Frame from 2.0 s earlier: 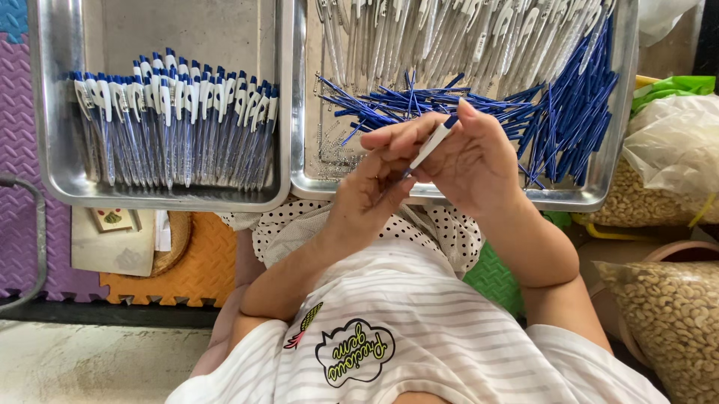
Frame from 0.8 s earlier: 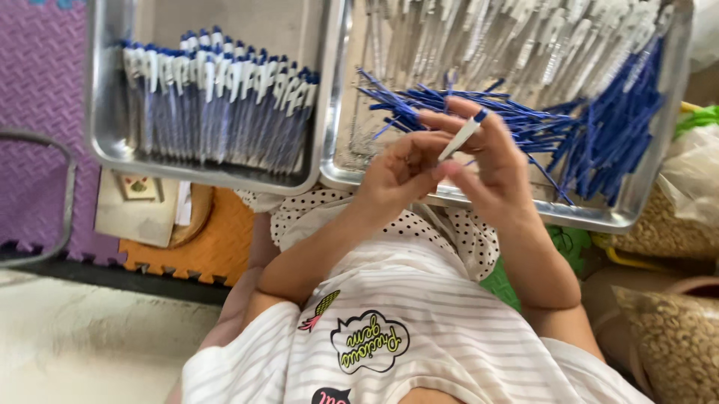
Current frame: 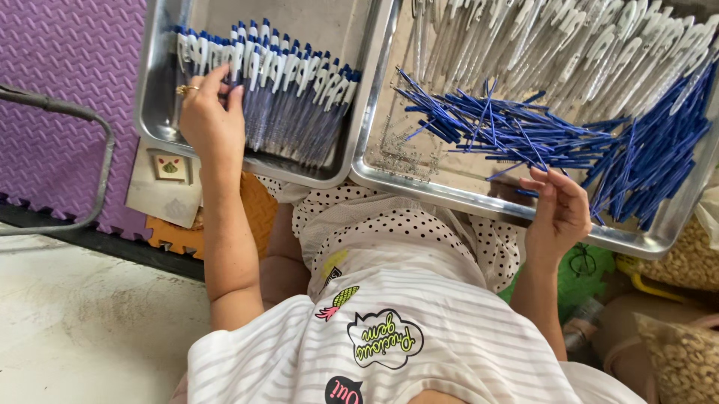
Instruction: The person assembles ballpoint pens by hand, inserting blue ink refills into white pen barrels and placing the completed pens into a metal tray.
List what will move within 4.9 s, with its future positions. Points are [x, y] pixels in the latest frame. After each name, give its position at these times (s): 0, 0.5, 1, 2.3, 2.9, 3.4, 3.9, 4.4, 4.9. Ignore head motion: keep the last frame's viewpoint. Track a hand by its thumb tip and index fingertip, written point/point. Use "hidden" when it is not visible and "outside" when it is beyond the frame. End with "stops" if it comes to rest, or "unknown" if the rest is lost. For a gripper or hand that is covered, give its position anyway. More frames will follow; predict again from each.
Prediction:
clear pen barrel with white clip: hidden hidden hidden hidden hidden hidden outside outside [488, 171]
thin blue ink refill: hidden hidden hidden [563, 170] [524, 187] [488, 181] [534, 198] [523, 197] [542, 187]
small metal spring: hidden hidden hidden [459, 170] [465, 188] [460, 189] hidden hidden hidden
left hand: [238, 88]/[228, 65] [248, 91]/[242, 74] [386, 123]/[387, 131] [441, 180]/[449, 167] [454, 192]/[463, 181] [459, 194]/[467, 188] [440, 64]/[458, 44] outside [465, 187]/[481, 171]
right hand: [549, 184]/[550, 175] [547, 183]/[545, 175] [519, 177]/[514, 168] [573, 170]/[598, 159] [527, 192]/[549, 183] [481, 187]/[482, 176] [539, 201]/[542, 190] [534, 200]/[530, 187] [567, 183]/[557, 175]

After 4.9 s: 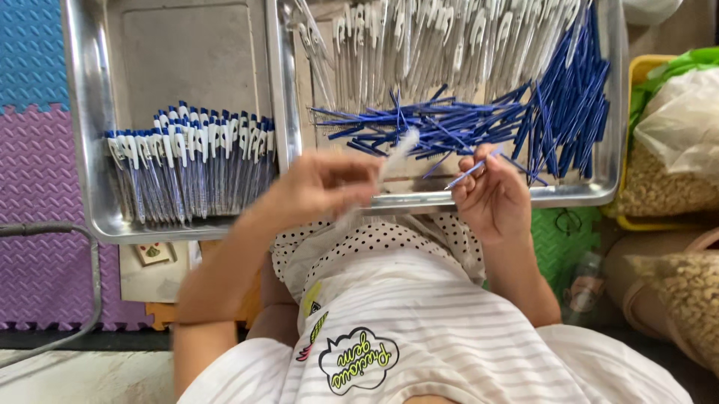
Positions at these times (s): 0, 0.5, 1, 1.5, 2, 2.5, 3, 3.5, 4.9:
clear pen barrel with white clip: [374, 182] [372, 240] [375, 229] [376, 218] [369, 212] [349, 209] [371, 206] [395, 189] [404, 226]
thin blue ink refill: [472, 171] [454, 176] [449, 175] [379, 219] hidden hidden hidden hidden hidden
blue pen plunger: [472, 180] [472, 180] [472, 180] [472, 180] [472, 180] [475, 180] [461, 191] [422, 204] [454, 169]
left hand: [373, 199]/[387, 179] [371, 251]/[388, 231] [374, 241]/[389, 220] [376, 230]/[386, 207] [366, 230]/[370, 208] [348, 223]/[350, 202] [373, 218]/[379, 194] [399, 204]/[400, 175] [407, 243]/[416, 214]
right hand: [492, 160]/[480, 156] [473, 169]/[464, 164] [458, 172]/[452, 165] [415, 177]/[426, 139] [392, 206]/[386, 167] [478, 185]/[480, 177] [473, 199]/[472, 189] [436, 210]/[431, 204] [469, 159]/[458, 149]

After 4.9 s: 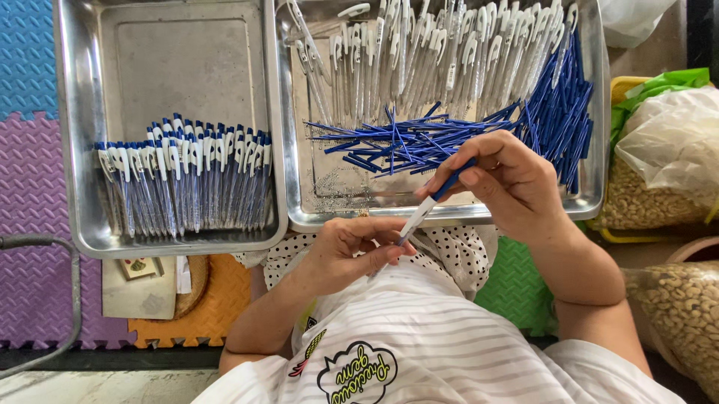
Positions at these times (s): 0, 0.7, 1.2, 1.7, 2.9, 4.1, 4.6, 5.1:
clear pen barrel with white clip: [401, 237] [394, 225] [378, 217] [374, 213] [384, 228] [387, 195] stops
blue pen plunger: [451, 181] [425, 176] [400, 166] [387, 161] [409, 173] [397, 166] [396, 158] [392, 152]
left hand: [403, 253]/[412, 224] [391, 241]/[404, 212] [377, 230]/[385, 199] [377, 224]/[382, 193] [384, 239]/[395, 212] [389, 204]/[384, 188] [396, 204]/[393, 185] [388, 211]/[388, 186]
right hand: [465, 171]/[454, 161] [431, 177]/[416, 162] [417, 177]/[402, 148] [406, 174]/[385, 138] [409, 165]/[408, 158] [408, 137]/[351, 179] [396, 186]/[352, 155] [377, 199]/[358, 141]

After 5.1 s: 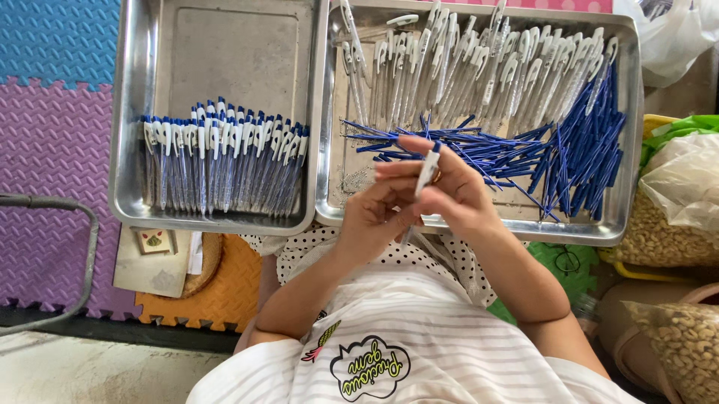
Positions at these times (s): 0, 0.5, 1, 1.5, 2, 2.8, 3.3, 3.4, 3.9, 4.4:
clear pen barrel with white clip: [419, 192] [318, 176] [184, 161] [180, 160] hidden hidden hidden hidden hidden hidden
thin blue ink refill: hidden hidden hidden hidden hidden hidden hidden [426, 138] [479, 169] [479, 204]
blue pen plunger: [435, 151] [283, 135] [144, 119] hidden hidden hidden hidden hidden hidden hidden
small metal spring: hidden hidden hidden hidden hidden hidden hidden [374, 185] [394, 197] [413, 219]
left hand: [420, 210]/[422, 186] [324, 176]/[326, 174] [189, 162]/[187, 148] [184, 157]/[173, 137] [191, 170]/[180, 155] [363, 171]/[357, 171] [371, 190]/[372, 173] [372, 191]/[374, 178] [392, 205]/[390, 193] [413, 224]/[411, 212]
right hand: [416, 195]/[402, 138] [516, 194]/[504, 187] [519, 190]/[507, 185] [517, 190]/[506, 184] [516, 189]/[504, 184] [495, 187]/[485, 184] [437, 140]/[424, 142] [434, 141]/[427, 148] [493, 162]/[494, 151] [475, 210]/[482, 200]

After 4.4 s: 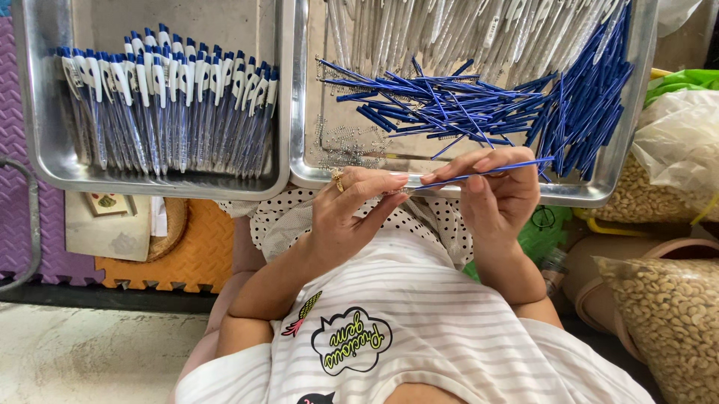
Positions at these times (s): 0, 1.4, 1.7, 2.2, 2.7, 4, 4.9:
clear pen barrel with white clip: hidden hidden outside [383, 197] [385, 201] [394, 198] [428, 174]
thin blue ink refill: [483, 173] [499, 163] [494, 162] [495, 153] [477, 162] [415, 173] hidden
small metal spring: [407, 189] hidden hidden [442, 172] [427, 179] hidden hidden
left hand: [406, 194]/[405, 181] outside outside [402, 199]/[415, 170] [406, 206]/[421, 181] [399, 194]/[413, 168] [445, 158]/[451, 115]
right hand: [478, 180]/[485, 168] [504, 162]/[502, 156] [499, 159]/[498, 154] [499, 157]/[498, 146] [476, 167]/[476, 157] [439, 151]/[430, 142] [479, 147]/[460, 113]

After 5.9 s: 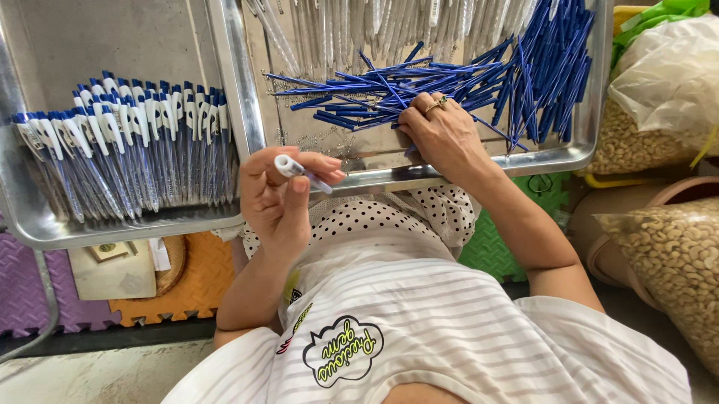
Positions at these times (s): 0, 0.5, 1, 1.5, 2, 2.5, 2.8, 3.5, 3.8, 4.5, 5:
clear pen barrel with white clip: [304, 175] [313, 173] [348, 172] [327, 162] [306, 140] [344, 170] [353, 169] [364, 164] [366, 172] [392, 187] [398, 192]
blue pen plunger: hidden [424, 119] [404, 152] [383, 155] [382, 144] [433, 79] [411, 99] [396, 111] [390, 115] [425, 132] [432, 141]
left hand: [300, 182]/[290, 151] [311, 172]/[305, 141] [382, 173]/[372, 153] [366, 161]/[362, 156] [350, 139]/[348, 135] [374, 178]/[395, 167] [377, 170]/[396, 151] [387, 169]/[406, 138] [389, 184]/[408, 157] [411, 198]/[436, 181] [421, 204]/[438, 202]
right hand: [399, 123]/[406, 123] [425, 115]/[426, 103] [412, 151]/[412, 122] [382, 167]/[366, 154] [397, 168]/[388, 137] [470, 74]/[451, 49] [437, 86]/[420, 66] [393, 123]/[386, 105] [393, 128]/[377, 92] [432, 122]/[414, 105] [447, 157]/[414, 123]

